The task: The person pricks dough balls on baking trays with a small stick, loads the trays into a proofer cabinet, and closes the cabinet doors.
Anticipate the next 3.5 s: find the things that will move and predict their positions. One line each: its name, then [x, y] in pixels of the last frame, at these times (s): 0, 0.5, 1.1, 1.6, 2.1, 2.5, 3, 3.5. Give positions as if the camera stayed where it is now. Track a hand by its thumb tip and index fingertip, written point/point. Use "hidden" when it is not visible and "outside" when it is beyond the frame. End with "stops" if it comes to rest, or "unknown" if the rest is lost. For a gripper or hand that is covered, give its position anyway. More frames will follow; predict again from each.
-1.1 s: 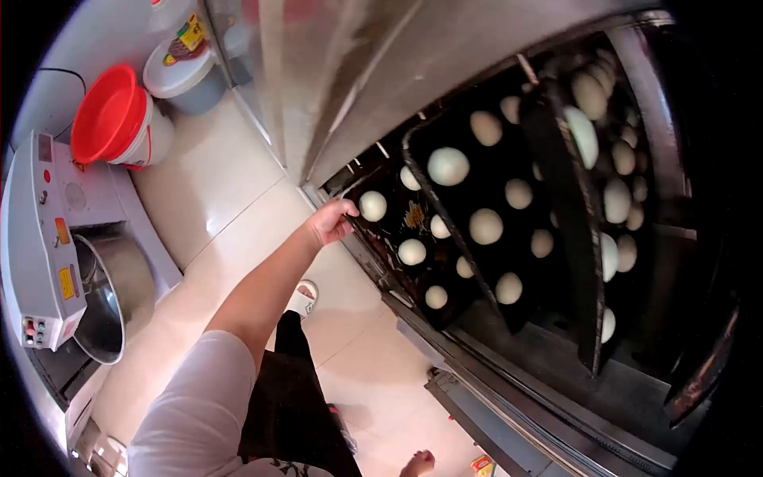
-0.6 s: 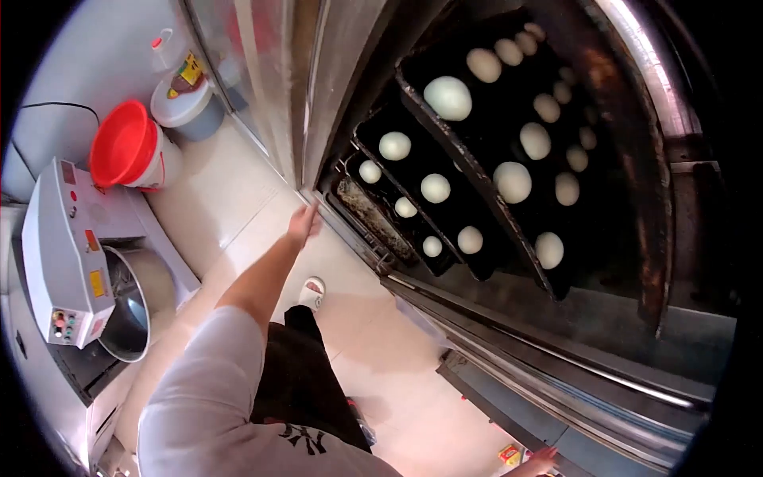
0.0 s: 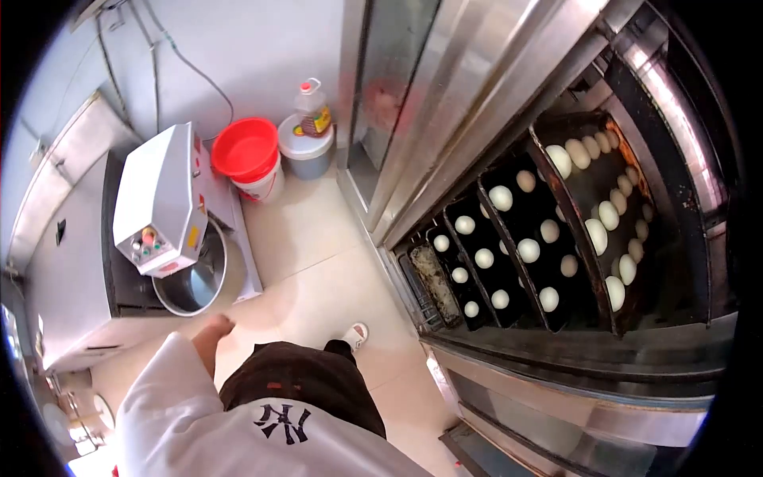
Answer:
steel proofer door with glass window: [560, 427] [551, 440] [482, 446] hidden hidden hidden hidden hidden
left hand: [234, 323]/[228, 325] [250, 352]/[253, 339] [186, 385]/[186, 379] unknown
right hand: [562, 463]/[555, 465] outside outside unknown

